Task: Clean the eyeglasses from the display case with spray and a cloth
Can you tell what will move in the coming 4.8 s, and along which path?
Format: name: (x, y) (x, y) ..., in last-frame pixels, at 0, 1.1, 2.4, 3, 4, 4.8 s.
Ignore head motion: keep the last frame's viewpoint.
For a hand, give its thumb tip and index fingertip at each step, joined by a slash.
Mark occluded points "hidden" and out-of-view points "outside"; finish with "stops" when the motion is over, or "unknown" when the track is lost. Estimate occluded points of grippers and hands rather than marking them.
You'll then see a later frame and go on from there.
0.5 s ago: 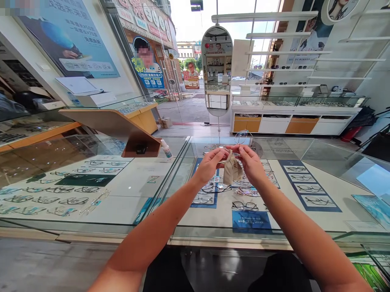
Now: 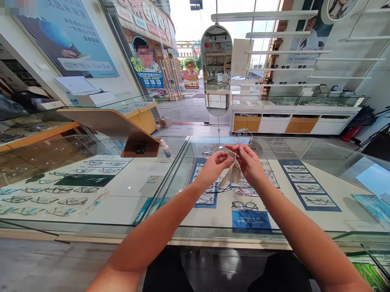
right hand: (239, 147)/(235, 151) (235, 150)/(232, 154) (233, 153)/(228, 153) (233, 153)/(228, 153) (234, 151)/(230, 153) (236, 150)/(233, 151)

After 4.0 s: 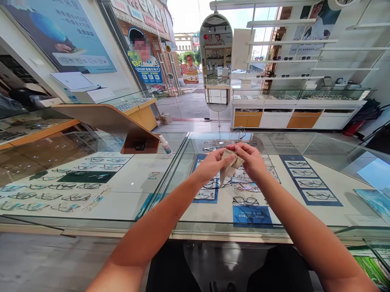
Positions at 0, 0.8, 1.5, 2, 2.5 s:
beige cleaning cloth: (229, 165) (229, 165) (215, 153) stops
thin-framed eyeglasses: (236, 145) (237, 144) (227, 148) stops
left hand: (236, 156)/(239, 153) (236, 155)/(238, 154) (212, 135)/(216, 141) (214, 137)/(220, 143) (219, 139)/(224, 149)
right hand: (234, 146)/(230, 149) (236, 145)/(233, 147) (231, 150)/(228, 156) (233, 149)/(229, 155) (229, 153)/(226, 159)

